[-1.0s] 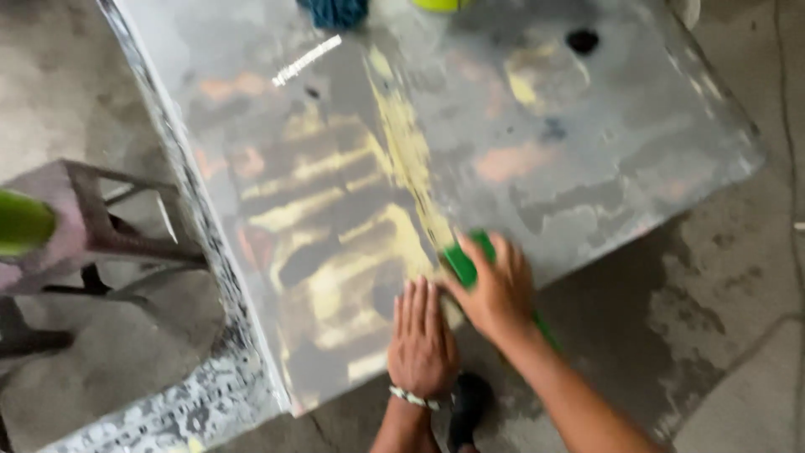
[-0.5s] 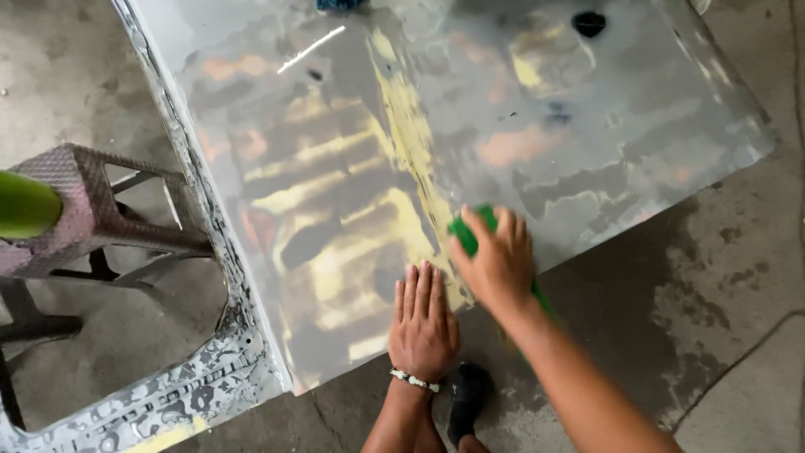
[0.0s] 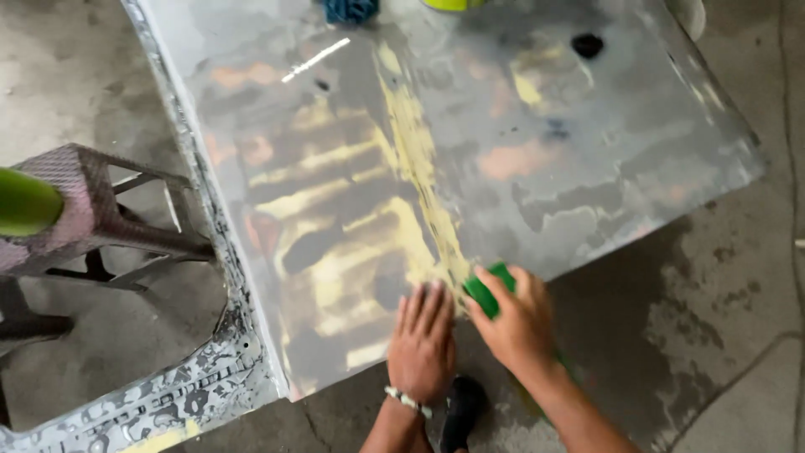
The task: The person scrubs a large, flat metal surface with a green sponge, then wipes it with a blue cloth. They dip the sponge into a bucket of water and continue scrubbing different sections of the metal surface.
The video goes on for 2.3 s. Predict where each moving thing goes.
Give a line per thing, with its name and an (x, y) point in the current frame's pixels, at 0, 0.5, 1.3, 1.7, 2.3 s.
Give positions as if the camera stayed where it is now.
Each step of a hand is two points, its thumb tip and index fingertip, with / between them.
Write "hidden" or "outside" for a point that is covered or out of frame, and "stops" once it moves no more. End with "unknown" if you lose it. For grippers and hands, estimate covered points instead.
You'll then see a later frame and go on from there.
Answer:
green sanding block: (513, 321) (526, 318) (445, 147) (424, 104) (412, 81)
left hand: (451, 329)/(450, 290) (460, 321)/(461, 284) (384, 101)/(378, 67) (379, 88)/(371, 58) (380, 90)/(373, 63)
right hand: (469, 294)/(479, 262) (484, 296)/(498, 256) (412, 128)/(420, 91) (391, 89)/(395, 54) (380, 61)/(384, 28)

